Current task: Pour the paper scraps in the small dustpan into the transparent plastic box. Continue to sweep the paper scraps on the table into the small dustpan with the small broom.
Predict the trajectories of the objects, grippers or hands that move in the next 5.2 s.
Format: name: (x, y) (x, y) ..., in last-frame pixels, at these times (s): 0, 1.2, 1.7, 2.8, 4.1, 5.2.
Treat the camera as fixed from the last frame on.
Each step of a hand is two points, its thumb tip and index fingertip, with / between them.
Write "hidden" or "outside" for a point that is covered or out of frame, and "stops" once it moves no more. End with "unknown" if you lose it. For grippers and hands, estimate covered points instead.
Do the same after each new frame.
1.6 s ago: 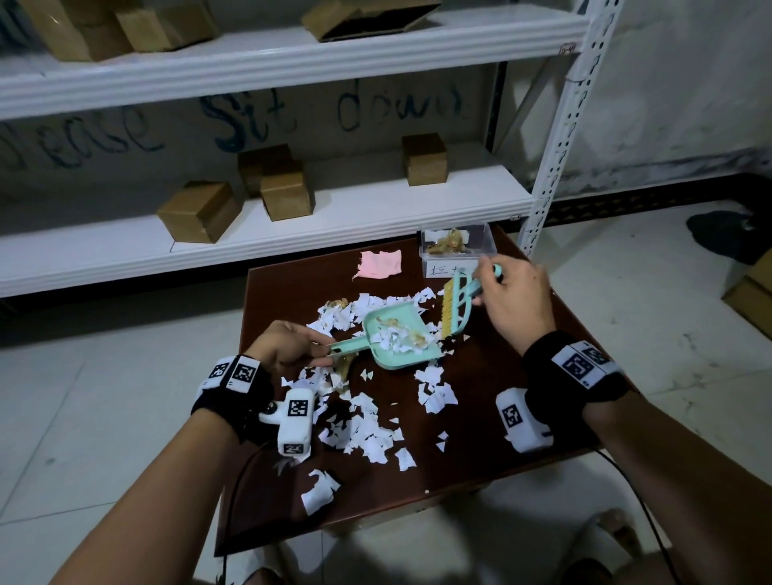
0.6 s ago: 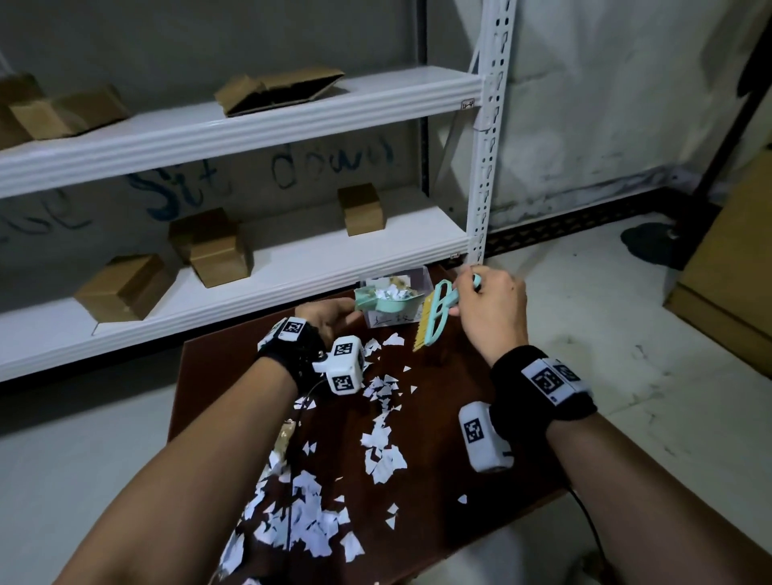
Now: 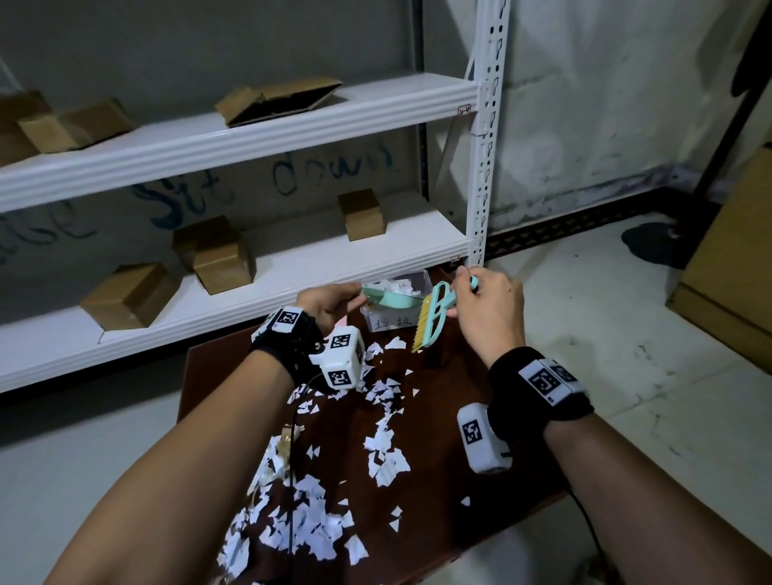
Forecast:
small mint green dustpan: (392, 297) (319, 298) (285, 336) (236, 318) (255, 319) (279, 325)
small green broom with yellow bristles: (434, 314) (420, 342) (419, 388) (236, 564) (290, 522) (367, 451)
white paper scraps: (311, 509) (311, 509) (311, 509) (311, 509) (266, 453) (326, 437)
left hand: (358, 291)/(359, 291) (268, 327)/(274, 318) (225, 391)/(230, 379) (175, 381)/(181, 365) (191, 375)/(200, 360) (213, 376)/(220, 361)
right hand: (464, 264)/(452, 291) (426, 290)/(428, 315) (405, 340)/(417, 353) (255, 488)/(260, 490) (291, 458)/(297, 462) (359, 413)/(363, 414)

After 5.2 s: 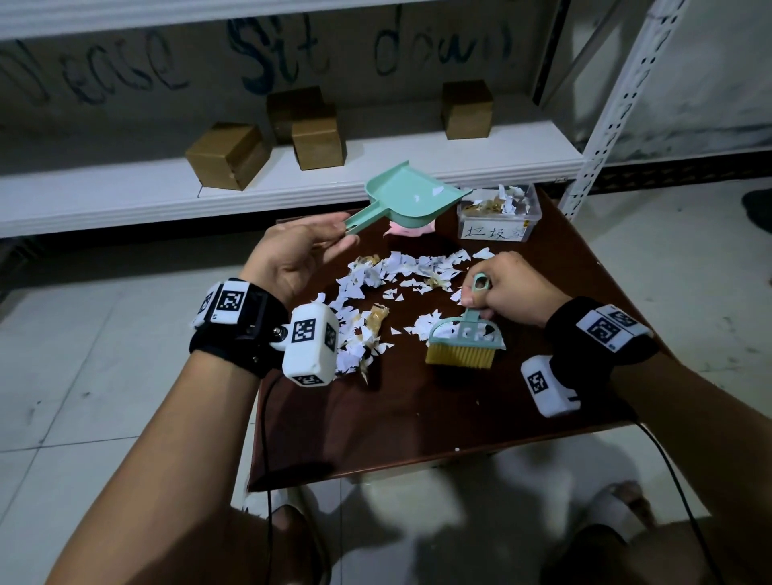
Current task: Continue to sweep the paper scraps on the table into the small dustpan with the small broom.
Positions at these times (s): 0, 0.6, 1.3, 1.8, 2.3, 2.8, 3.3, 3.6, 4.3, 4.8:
small mint green dustpan: (410, 197) (422, 202) (421, 224) (388, 286) (375, 319) (405, 321) (439, 320) (443, 320) (442, 321) (441, 306)
small green broom with yellow bristles: (466, 338) (539, 388) (489, 317) (525, 300) (522, 304) (508, 307) (494, 309) (488, 309) (473, 306) (488, 285)
white paper scraps: (422, 320) (451, 332) (437, 323) (454, 320) (454, 320) (454, 320) (474, 320) (468, 320) (450, 323) (451, 305)
left hand: (340, 234)/(346, 222) (352, 235)/(358, 225) (348, 248)/(356, 239) (318, 276)/(328, 274) (313, 293)/(321, 291) (341, 295)/(346, 296) (371, 301)/(378, 300) (378, 306)/(383, 304) (373, 316)/(381, 314) (365, 317)/(377, 314)
right hand: (463, 304)/(470, 304) (519, 344)/(522, 345) (488, 295)/(491, 297) (519, 260)/(529, 264) (523, 260)/(533, 272) (507, 263)/(514, 276) (492, 266)/(503, 284) (488, 265)/(498, 283) (478, 261)/(486, 278) (509, 240)/(507, 258)

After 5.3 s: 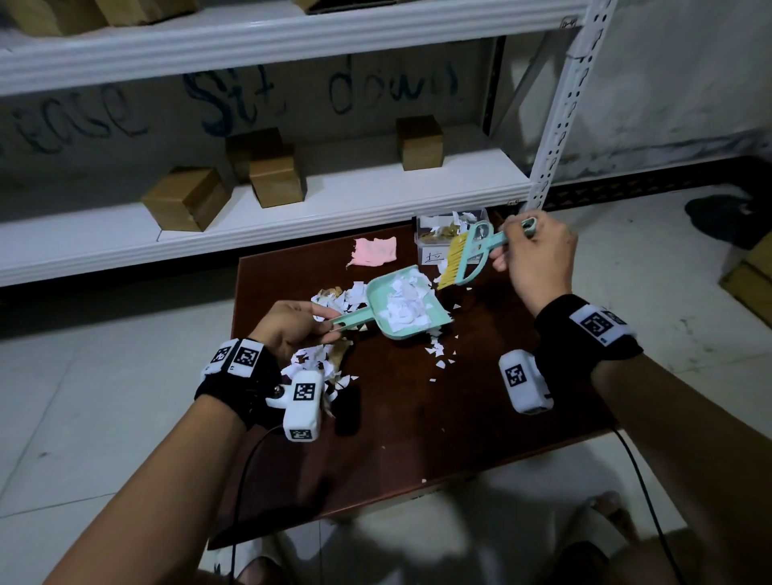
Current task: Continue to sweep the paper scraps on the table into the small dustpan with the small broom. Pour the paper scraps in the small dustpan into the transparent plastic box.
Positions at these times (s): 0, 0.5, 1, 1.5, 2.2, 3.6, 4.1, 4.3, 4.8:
small mint green dustpan: (402, 304) (416, 294) (419, 288) (402, 273) (399, 265) (425, 232) (452, 229) (456, 232) (464, 227)
small green broom with yellow bristles: (470, 253) (469, 259) (467, 253) (468, 248) (470, 251) (505, 246) (519, 238) (525, 235) (526, 236)
white paper scraps: (407, 302) (419, 291) (421, 286) (406, 271) (407, 263) (422, 230) (450, 226) (453, 227) (458, 220)
left hand: (323, 331)/(334, 323) (338, 326)/(349, 318) (346, 322)/(356, 313) (337, 314)/(345, 305) (340, 312)/(347, 300) (367, 271)/(377, 262) (403, 245)/(409, 242) (414, 236)/(421, 238) (442, 222)/(441, 221)
right hand: (513, 219)/(503, 227) (519, 218)/(510, 229) (498, 229)/(495, 230) (512, 215)/(507, 221) (522, 212)/(515, 227) (547, 194)/(534, 217) (565, 190)/(547, 211) (574, 188)/(555, 208) (575, 189)/(554, 208)

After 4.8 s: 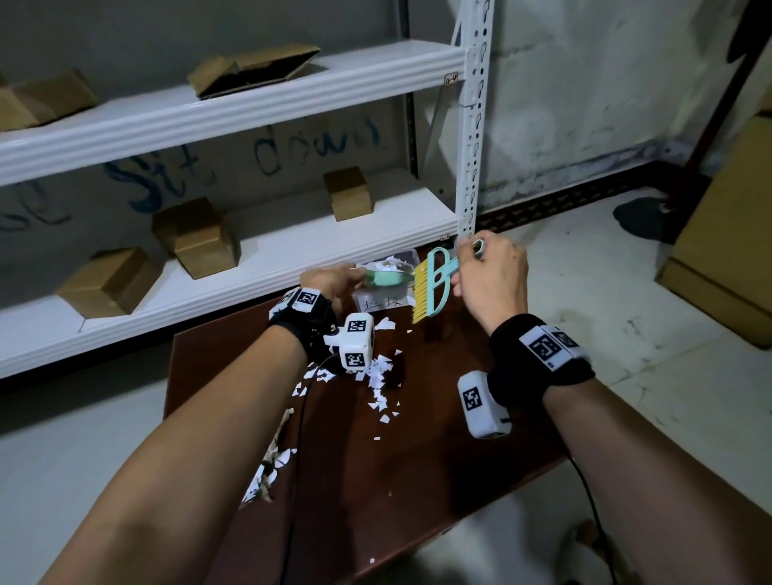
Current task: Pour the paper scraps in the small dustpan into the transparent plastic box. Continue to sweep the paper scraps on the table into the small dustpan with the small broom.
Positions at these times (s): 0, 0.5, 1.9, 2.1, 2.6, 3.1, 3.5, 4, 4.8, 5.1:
small mint green dustpan: (385, 276) (385, 268) (344, 239) (313, 248) (264, 300) (237, 307) (223, 309) (246, 310) (269, 341) (270, 373)
small green broom with yellow bristles: (433, 282) (437, 279) (420, 283) (407, 292) (337, 358) (252, 444) (227, 483) (293, 437) (374, 368) (415, 364)
white paper scraps: (388, 265) (291, 371) (291, 371) (291, 371) (291, 371) (291, 371) (291, 371) (299, 386) (348, 396) (348, 396)
left hand: (362, 274)/(361, 274) (373, 243)/(366, 246) (295, 240)/(295, 240) (259, 254)/(252, 250) (193, 339)/(185, 329) (166, 358)/(166, 345) (151, 358)/(151, 347) (171, 356)/(175, 342) (194, 363)/(198, 355) (197, 377)/(201, 368)
right hand: (466, 234)/(456, 252) (469, 233)/(461, 252) (453, 238)/(444, 253) (438, 245)/(432, 263) (355, 310)/(354, 326) (285, 385)/(285, 400) (247, 427)/(250, 445) (311, 384)/(313, 399) (394, 316)/(394, 337) (410, 315)/(423, 335)

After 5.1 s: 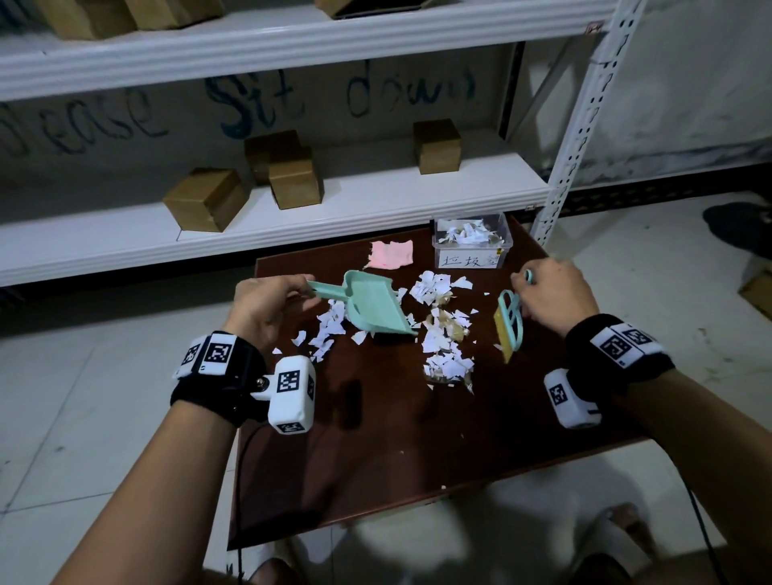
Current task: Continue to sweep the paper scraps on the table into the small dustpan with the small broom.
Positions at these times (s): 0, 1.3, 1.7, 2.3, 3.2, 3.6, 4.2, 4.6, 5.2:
small mint green dustpan: (372, 303) (369, 347) (394, 352) (409, 355) (396, 352) (410, 350) (415, 347) (417, 328) (399, 332)
small green broom with yellow bristles: (509, 321) (494, 339) (471, 347) (444, 341) (473, 286) (441, 312) (447, 296) (489, 246) (523, 295)
white paper scraps: (444, 338) (444, 338) (445, 347) (425, 358) (418, 346) (430, 345) (428, 347) (431, 319) (434, 330)
left hand: (308, 294)/(312, 285) (320, 325)/(318, 318) (338, 336)/(337, 331) (344, 363)/(345, 364) (329, 354)/(330, 356) (344, 358)/(342, 361) (347, 364)/(354, 364) (344, 355)/(356, 352) (333, 339)/(337, 342)
right hand: (514, 272)/(522, 294) (480, 288)/(495, 309) (460, 296)/(475, 317) (445, 299)/(460, 321) (488, 282)/(493, 289) (451, 295)/(470, 314) (474, 257)/(474, 284) (541, 217)/(521, 237) (538, 246)/(540, 271)

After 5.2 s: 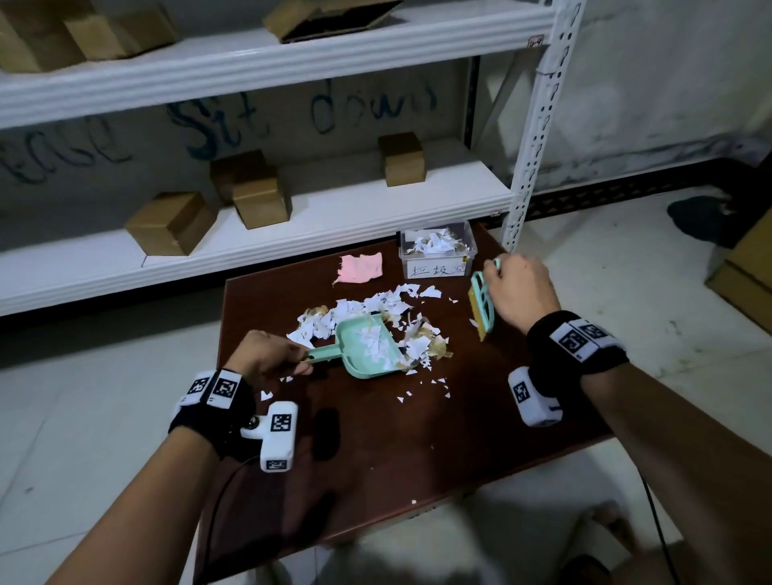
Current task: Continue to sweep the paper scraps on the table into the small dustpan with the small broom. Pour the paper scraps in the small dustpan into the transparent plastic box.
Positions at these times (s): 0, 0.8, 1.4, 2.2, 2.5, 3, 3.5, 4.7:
small mint green dustpan: (365, 346) (384, 357) (390, 340) (403, 275) (410, 244) (439, 249) (443, 236) (442, 199)
small green broom with yellow bristles: (482, 303) (412, 333) (431, 295) (493, 240) (500, 230) (512, 226) (522, 223) (522, 223)
white paper scraps: (401, 343) (389, 350) (392, 335) (403, 268) (412, 237) (443, 236) (448, 252) (447, 236)
left hand: (299, 358)/(303, 361) (318, 369)/(321, 372) (318, 375)/(330, 370) (340, 313)/(354, 308) (355, 279)/(369, 275) (400, 259)/(409, 261) (425, 217)/(414, 226) (413, 156)/(406, 170)
right hand: (493, 254)/(497, 278) (411, 299)/(432, 322) (449, 246)/(453, 275) (548, 195)/(523, 229) (563, 189)/(530, 224) (578, 187)/(543, 220) (596, 185)/(560, 216) (596, 186)/(561, 214)

